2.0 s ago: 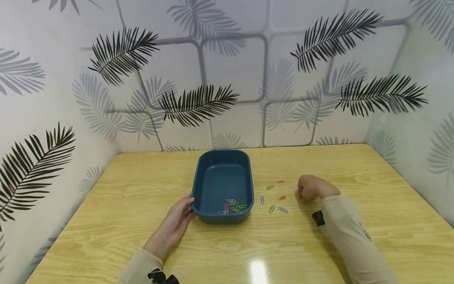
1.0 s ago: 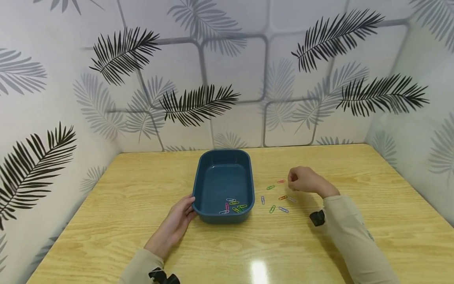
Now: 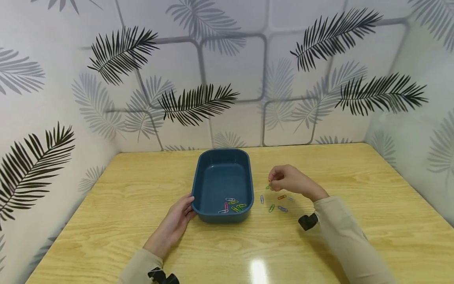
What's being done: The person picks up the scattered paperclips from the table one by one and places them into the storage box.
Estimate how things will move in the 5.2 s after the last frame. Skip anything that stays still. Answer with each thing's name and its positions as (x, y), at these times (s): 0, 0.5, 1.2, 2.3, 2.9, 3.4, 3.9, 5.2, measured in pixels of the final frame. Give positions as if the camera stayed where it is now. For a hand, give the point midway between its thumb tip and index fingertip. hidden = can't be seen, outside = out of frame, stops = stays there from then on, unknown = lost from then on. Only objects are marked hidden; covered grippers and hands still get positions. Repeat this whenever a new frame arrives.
yellow paperclip: (270, 186) (260, 188) (245, 191) (241, 192) (241, 192) (227, 206) (227, 206) hidden
right hand: (268, 181) (259, 182) (245, 185) (243, 186) (243, 186) (243, 186) (260, 175) (285, 189)

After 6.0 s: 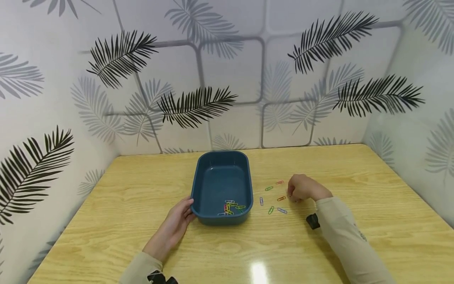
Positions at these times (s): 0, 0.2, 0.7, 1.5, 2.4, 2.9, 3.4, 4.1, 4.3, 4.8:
white paperclip: hidden hidden (288, 193) (286, 193) (276, 187) (274, 187) (265, 189) (257, 190) (255, 190) (249, 194)
right hand: (287, 194) (288, 192) (285, 190) (286, 189) (273, 182) (271, 182) (263, 184) (255, 184) (253, 185) (247, 188)

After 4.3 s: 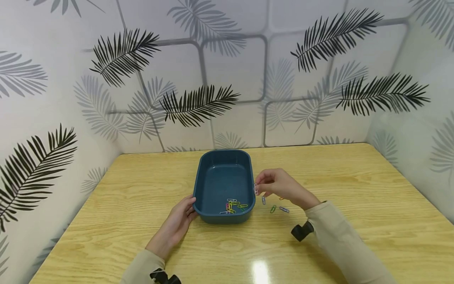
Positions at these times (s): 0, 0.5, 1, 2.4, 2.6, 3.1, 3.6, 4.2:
white paperclip: (257, 189) (251, 193) (247, 192) hidden hidden hidden hidden hidden
right hand: (255, 183) (249, 187) (247, 186) (250, 182) (259, 175) (272, 171) (276, 177) (276, 177)

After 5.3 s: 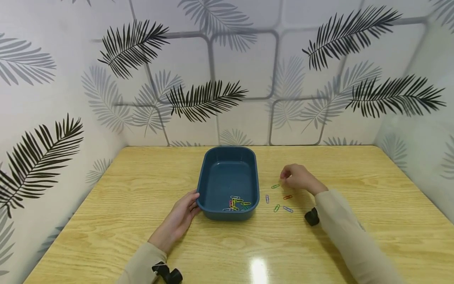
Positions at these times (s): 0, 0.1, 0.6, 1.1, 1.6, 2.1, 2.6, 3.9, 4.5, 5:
pink paperclip: (282, 181) (281, 180) (279, 178) (275, 177) (269, 180) (267, 182) (264, 183) (251, 191) (247, 193) (246, 194)
right hand: (280, 177) (279, 178) (276, 175) (273, 173) (267, 177) (265, 179) (263, 178) (251, 182) (248, 186) (248, 187)

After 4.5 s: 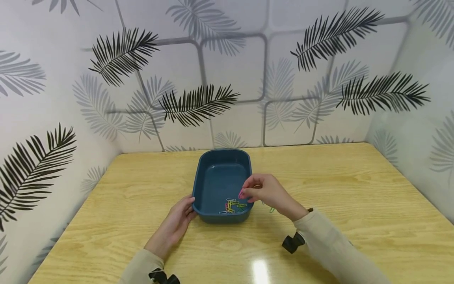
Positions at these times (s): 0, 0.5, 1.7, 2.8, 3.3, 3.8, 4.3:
right hand: (243, 187) (242, 189) (245, 184) (273, 181) (277, 191) stops

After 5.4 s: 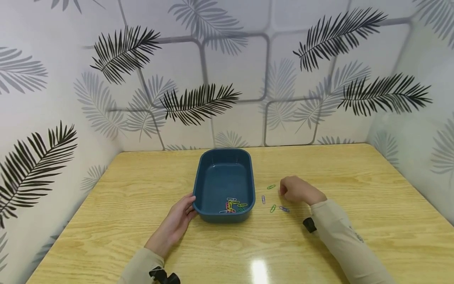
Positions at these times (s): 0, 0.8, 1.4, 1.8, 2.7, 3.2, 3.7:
red paperclip: hidden hidden (279, 188) (276, 181) (270, 178) (265, 179) (258, 182)
right hand: (280, 190) (278, 190) (277, 186) (274, 180) (267, 178) (262, 178) (256, 182)

